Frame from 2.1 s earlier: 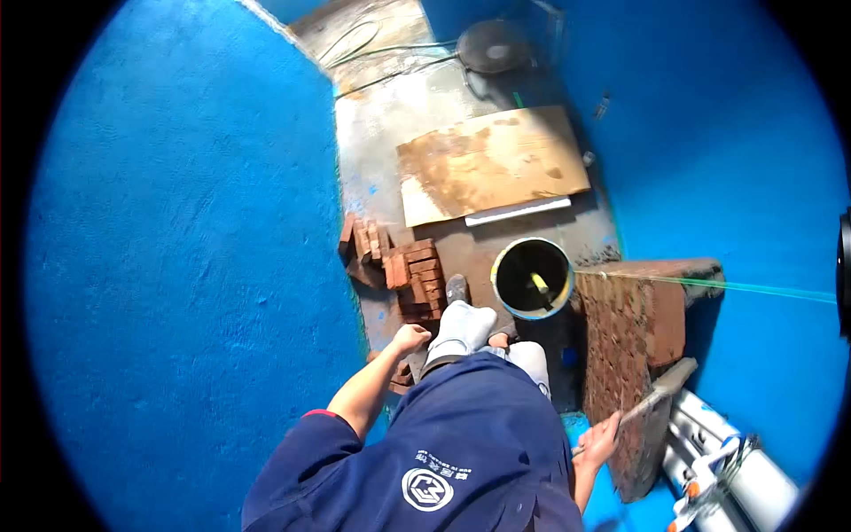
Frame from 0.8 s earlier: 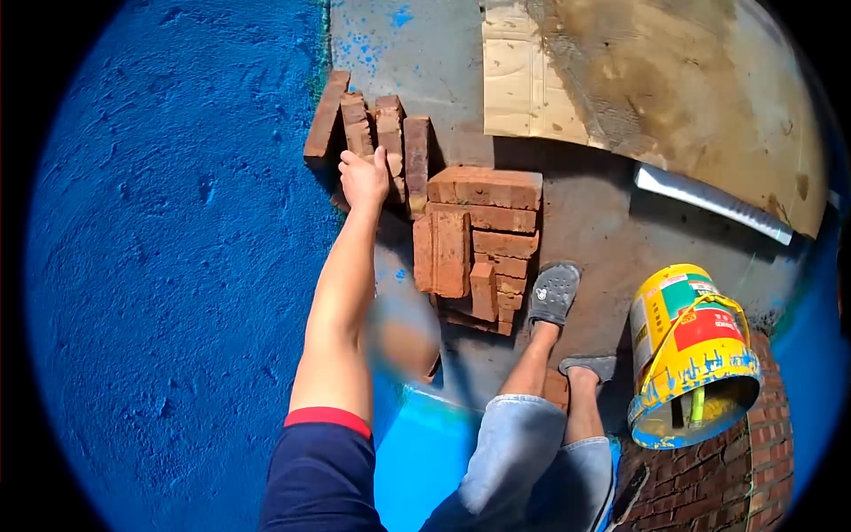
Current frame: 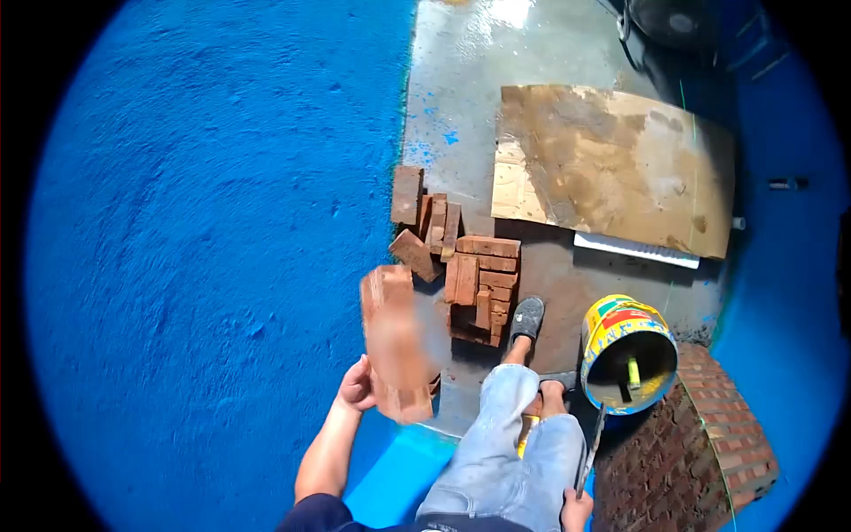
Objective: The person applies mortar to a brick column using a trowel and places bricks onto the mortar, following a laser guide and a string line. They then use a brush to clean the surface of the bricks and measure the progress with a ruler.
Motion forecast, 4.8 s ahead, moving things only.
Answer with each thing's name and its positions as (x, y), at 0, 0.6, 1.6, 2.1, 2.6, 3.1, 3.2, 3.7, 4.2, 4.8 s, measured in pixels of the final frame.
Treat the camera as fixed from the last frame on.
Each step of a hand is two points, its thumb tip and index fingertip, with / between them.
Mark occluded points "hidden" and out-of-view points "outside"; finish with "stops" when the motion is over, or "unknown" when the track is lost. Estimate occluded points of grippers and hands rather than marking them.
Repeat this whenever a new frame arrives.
metal brick trowel: (593, 446) (602, 479) (488, 483) (482, 483) (513, 504) outside outside outside outside outside
whole red brick: (395, 343) outside outside outside outside outside outside outside outside outside
left hand: (359, 355)/(390, 347) (615, 522)/(658, 529) outside (652, 527)/outside (655, 528)/(671, 531) (678, 514)/(694, 521) stops
right hand: (569, 489)/(570, 497) (578, 514)/(574, 514) (460, 476)/(450, 468) (457, 474)/(457, 470) (497, 503)/(487, 495) outside outside outside outside outside

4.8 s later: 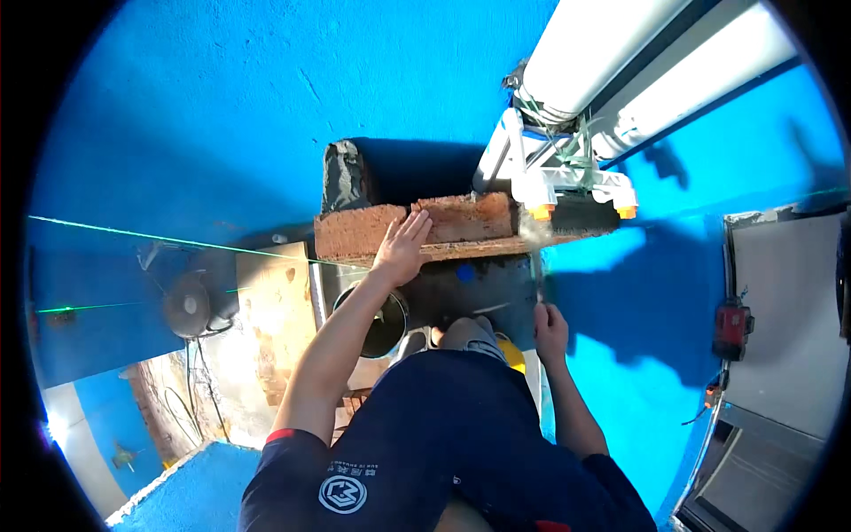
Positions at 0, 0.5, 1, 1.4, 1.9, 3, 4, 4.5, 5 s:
metal brick trowel: (537, 259) (527, 240) (510, 227) (502, 220) (493, 223) (496, 254) (535, 260) (569, 247) (590, 227)
left hand: (427, 254)/(428, 221) (422, 247)/(427, 219) (419, 245)/(427, 218) (416, 246)/(425, 219) (377, 232)/(380, 214) (378, 382)/(376, 379) (372, 394)/(372, 386) (367, 370)/(371, 380) (365, 407)/(371, 413)
right hand: (538, 307)/(538, 317) (535, 289)/(535, 292) (526, 282)/(528, 281) (518, 270)/(522, 269) (516, 279)/(519, 277) (538, 259)/(559, 256) (562, 290)/(570, 305) (574, 296)/(570, 319) (608, 262)/(612, 274)

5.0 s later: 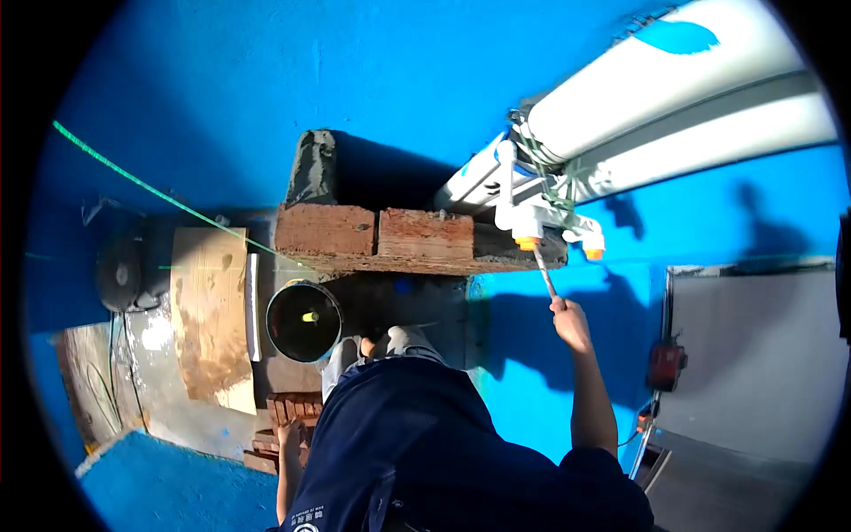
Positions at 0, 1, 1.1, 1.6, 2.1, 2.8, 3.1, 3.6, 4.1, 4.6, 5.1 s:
metal brick trowel: (541, 263) (501, 268) (489, 271) (476, 282) (396, 320) (371, 354) (397, 355) (378, 364) (359, 374) (391, 355) (449, 398)
whole red brick: (295, 399) (295, 399) (295, 399) (295, 399) (295, 399) (295, 399) (302, 412) (296, 408) (248, 463) (258, 369) (479, 257)
left hand: (293, 414)/(299, 421) (272, 381)/(275, 389) (271, 375)/(274, 384) (279, 378)/(281, 386) (317, 429)/(327, 439) (312, 440)/(309, 439) (285, 401)/(274, 411) (274, 410)/(266, 404) (193, 485)/(192, 451) (217, 400)/(238, 369) (503, 300)/(529, 252)
right hand: (554, 298)/(555, 310) (500, 315)/(490, 331) (489, 316)/(480, 333) (462, 341)/(463, 345) (433, 354)/(453, 352) (395, 386)/(413, 379) (414, 390)/(427, 388) (376, 413)/(395, 408) (379, 403)/(394, 402) (415, 387)/(425, 386) (431, 424)/(430, 428)

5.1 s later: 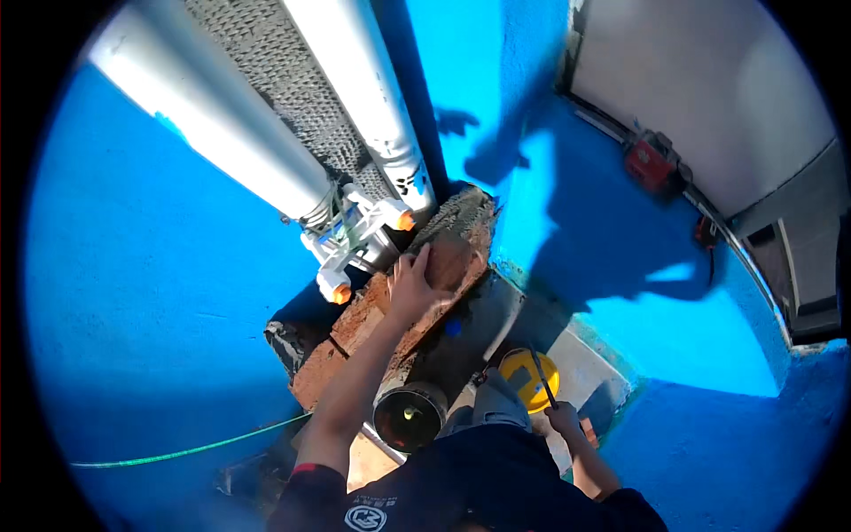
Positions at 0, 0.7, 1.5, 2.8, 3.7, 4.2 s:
metal brick trowel: (543, 376) (549, 402) (462, 266) (433, 248) (464, 291) (428, 343)
whole red brick: (439, 269) (428, 239) (425, 250) stops
left hand: (449, 296)/(427, 245) (439, 265)/(418, 219) (402, 278)/(393, 250) stops
right hand: (545, 410)/(551, 412) (544, 437)/(548, 445) (477, 329)/(484, 306) (467, 295)/(463, 268) (477, 327)/(472, 350) (451, 377)/(450, 399)

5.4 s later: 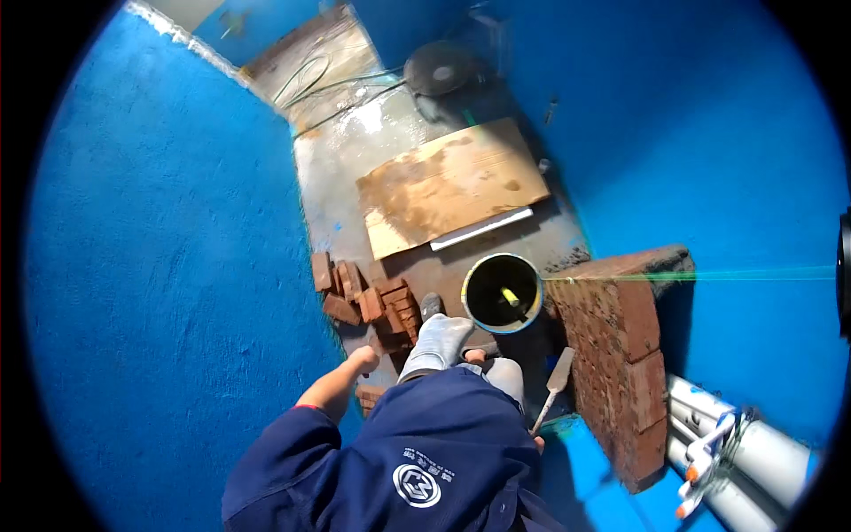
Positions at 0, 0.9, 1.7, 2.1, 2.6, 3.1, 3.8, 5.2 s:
metal brick trowel: (553, 390) (522, 401) (478, 316) (503, 271) (590, 420) (523, 511) (457, 474) (686, 373)
broken red brick piece: (394, 321) (394, 321) (397, 327) (466, 300) (547, 421) (624, 484) (651, 485) (676, 332)
left hand: (375, 360)/(371, 366) (418, 333)/(391, 343) (374, 349)/(402, 332) (436, 302)/(464, 288) (502, 418)/(572, 421) (603, 476)/(640, 474) (635, 478)/(670, 473) (677, 344)/(681, 318)
right hand: (524, 426)/(518, 439) (504, 425)/(514, 442) (475, 355)/(471, 364) (484, 335)/(472, 353) (531, 437)/(515, 439) (512, 504)/(501, 489) (448, 464)/(439, 451) (650, 425)/(639, 424)

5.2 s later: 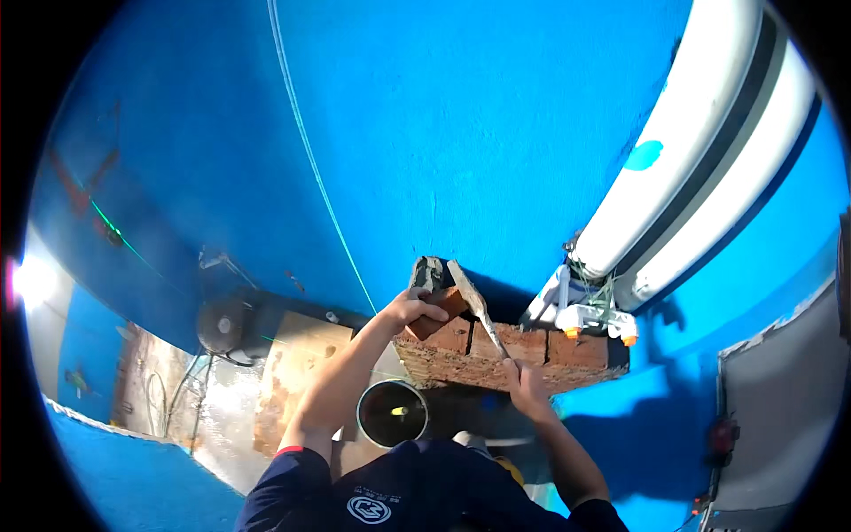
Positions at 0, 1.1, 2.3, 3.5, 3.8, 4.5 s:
metal brick trowel: (481, 314) (541, 339) (535, 382) outside (518, 519) (552, 479)
broken red brick piece: (436, 313) (448, 314) (446, 359) (616, 351) (615, 353) (612, 356)
left hand: (445, 316)/(440, 299) (440, 297)/(460, 300) (430, 354)/(452, 338) (607, 366)/(619, 330) stops
right hand: (508, 363)/(510, 370) (546, 390)/(545, 398) (547, 419)/(547, 429) outside outside (534, 500)/(514, 510)

